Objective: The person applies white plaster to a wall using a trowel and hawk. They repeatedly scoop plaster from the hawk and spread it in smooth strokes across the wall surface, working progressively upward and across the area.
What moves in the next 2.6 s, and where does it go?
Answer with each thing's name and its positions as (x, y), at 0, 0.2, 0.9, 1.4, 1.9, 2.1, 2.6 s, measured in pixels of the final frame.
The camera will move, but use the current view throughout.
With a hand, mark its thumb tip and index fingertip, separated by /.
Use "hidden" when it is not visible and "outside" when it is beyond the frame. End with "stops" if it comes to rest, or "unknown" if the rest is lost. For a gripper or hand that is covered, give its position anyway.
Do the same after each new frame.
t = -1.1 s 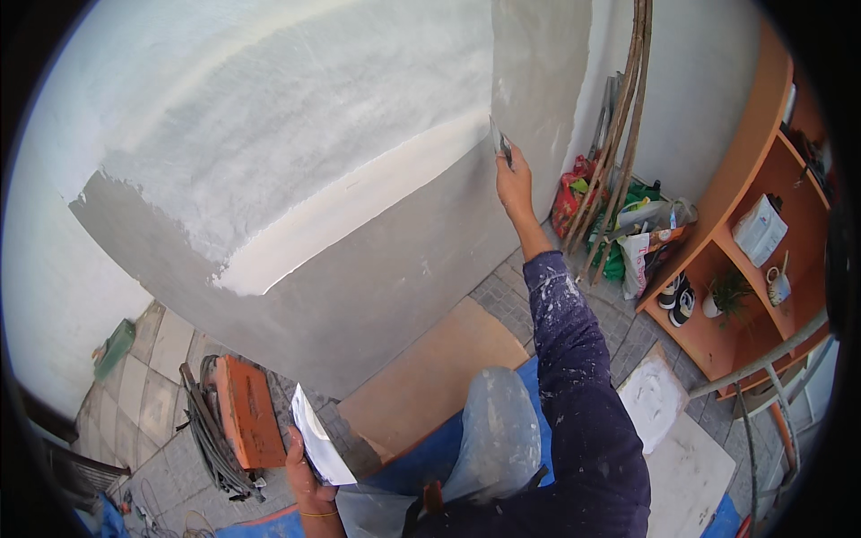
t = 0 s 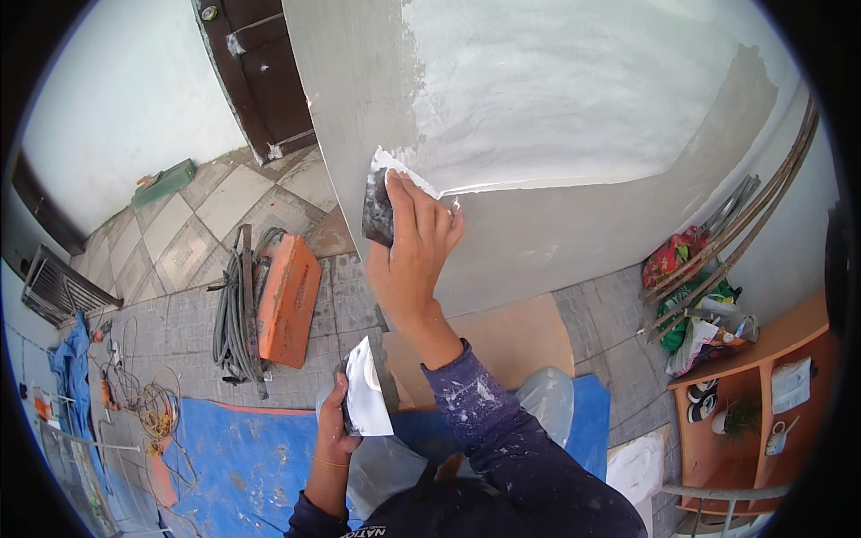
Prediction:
small metal plastering scraper: (390, 195) (382, 246) (534, 295) (578, 258) (654, 187) (653, 184) (556, 190)
wide plaster-covered metal blade (hawk): (363, 390) (378, 363) (441, 334) (369, 295) (368, 381) (361, 383) (353, 383)
left hand: (338, 373)/(362, 366) (355, 347)/(382, 342) (419, 315)/(431, 322) (328, 291)/(339, 289) (338, 363)/(343, 366) (330, 366)/(336, 370) (322, 369)/(332, 367)
right hand: (399, 231)/(407, 170) (400, 284)/(376, 238) (559, 323)/(510, 300) (585, 273)/(581, 246) (654, 191)/(653, 185) (651, 190)/(653, 182) (535, 197)/(567, 182)

